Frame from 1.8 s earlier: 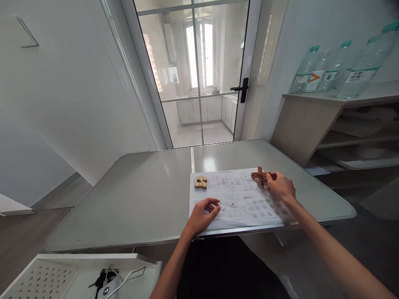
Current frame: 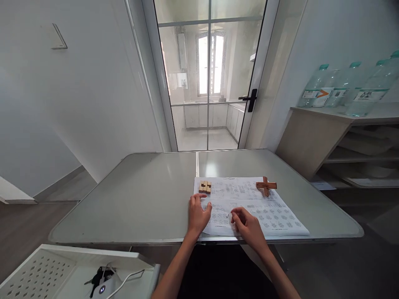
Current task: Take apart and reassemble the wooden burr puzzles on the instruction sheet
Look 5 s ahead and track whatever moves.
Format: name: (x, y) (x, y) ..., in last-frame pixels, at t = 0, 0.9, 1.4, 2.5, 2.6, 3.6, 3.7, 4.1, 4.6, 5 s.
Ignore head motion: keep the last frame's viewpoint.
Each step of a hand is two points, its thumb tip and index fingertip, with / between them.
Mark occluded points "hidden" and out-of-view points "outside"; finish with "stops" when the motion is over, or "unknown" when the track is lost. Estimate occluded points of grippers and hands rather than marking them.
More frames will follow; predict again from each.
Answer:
light wooden burr puzzle: (205, 188) (208, 187) (218, 205) (220, 213) (220, 213) (216, 213) (217, 214) (224, 211) (207, 193) (212, 196)
light notched wooden piece: hidden hidden hidden hidden hidden hidden hidden hidden (248, 180) (240, 189)
left hand: (209, 203)/(207, 197) (214, 201)/(214, 190) (219, 222)/(224, 211) (222, 225)/(216, 203) (220, 221)/(214, 202) (217, 219)/(211, 198) (218, 220)/(212, 199) (228, 217)/(228, 199) (219, 192)/(221, 193) (225, 201)/(222, 197)
right hand: (232, 212)/(231, 216) (232, 212)/(231, 215) (233, 212)/(232, 216) (228, 220)/(227, 206) (228, 222)/(227, 206) (216, 225)/(214, 206) (218, 224)/(214, 207) (228, 216)/(221, 202) (251, 182)/(249, 177) (240, 192)/(234, 190)

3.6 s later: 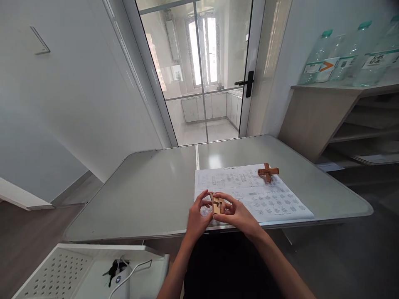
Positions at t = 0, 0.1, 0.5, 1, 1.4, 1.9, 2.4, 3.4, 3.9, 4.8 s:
light wooden burr puzzle: (216, 204) (217, 204) (225, 201) (210, 184) (215, 187) (217, 189) (222, 191) (225, 194) (226, 194) (230, 195)
light notched wooden piece: hidden hidden hidden (245, 169) (237, 178) (221, 193) (224, 191) (225, 192) hidden hidden
left hand: (217, 210)/(209, 190) (218, 211)/(210, 190) (227, 207)/(226, 189) (216, 184)/(219, 184) (222, 191)/(221, 188) (223, 193)/(220, 188) (231, 195)/(230, 193) (222, 189)/(227, 193) (225, 190)/(226, 199) (240, 213)/(230, 190)
right hand: (215, 216)/(213, 198) (216, 215)/(212, 199) (225, 207)/(219, 193) (247, 170)/(246, 166) (236, 182)/(232, 180) (228, 195)/(227, 191) (229, 193)/(228, 191) (230, 191)/(228, 191) (232, 192)/(229, 191) (235, 190)/(230, 191)

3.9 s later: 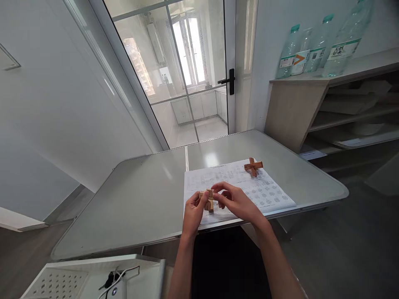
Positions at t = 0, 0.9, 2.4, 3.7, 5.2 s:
light wooden burr puzzle: (207, 196) (210, 196) (196, 194) (198, 194) (203, 198)
left hand: (208, 192)/(210, 200) (222, 213)/(213, 191) (204, 197)/(195, 189) (204, 195)/(206, 196) (212, 208)/(203, 186)
right hand: (213, 193)/(211, 192) (215, 191)/(213, 192) (212, 209)/(208, 193) (203, 200)/(194, 189) (209, 189)/(217, 207)

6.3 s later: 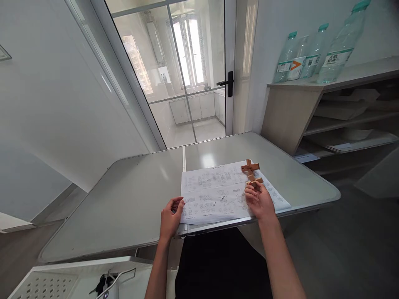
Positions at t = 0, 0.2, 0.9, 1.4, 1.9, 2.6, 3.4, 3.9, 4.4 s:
right hand: (253, 180)/(254, 184) (252, 178)/(253, 184) (216, 189)/(217, 194) (216, 193)/(217, 198) stops

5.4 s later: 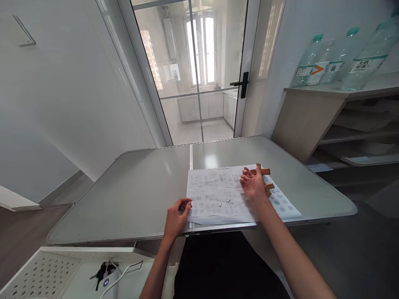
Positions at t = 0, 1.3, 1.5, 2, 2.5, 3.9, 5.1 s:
dark wooden burr puzzle: (259, 172) (201, 200) (198, 201) (197, 212) (197, 213) (198, 213) (204, 213)
left hand: (191, 203)/(193, 202) (192, 207)/(191, 198) (195, 214)/(188, 192) (204, 228)/(197, 196) (204, 229)/(197, 200) (206, 229)/(198, 200) (216, 229)/(207, 201)
right hand: (257, 164)/(247, 169) (206, 204)/(211, 214) (204, 205)/(209, 213) (207, 211)/(209, 217) (205, 212)/(208, 218) (206, 212)/(204, 214) (208, 206)/(210, 211)

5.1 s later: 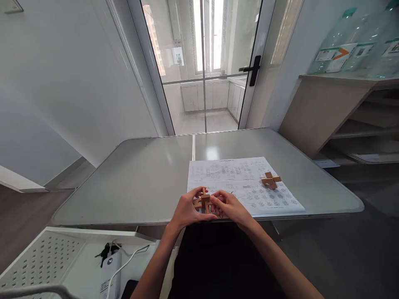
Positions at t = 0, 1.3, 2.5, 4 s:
dark wooden burr puzzle: (205, 203) (219, 180) (218, 185) (232, 189)
dark slotted wooden piece: (199, 204) (191, 173) stops
left hand: (216, 219)/(208, 191) (198, 172)/(196, 171) (211, 175)/(214, 183) (213, 177)/(215, 187)
right hand: (210, 196)/(211, 201) (225, 179)/(226, 183) (231, 181)/(219, 185) (236, 185)/(230, 182)

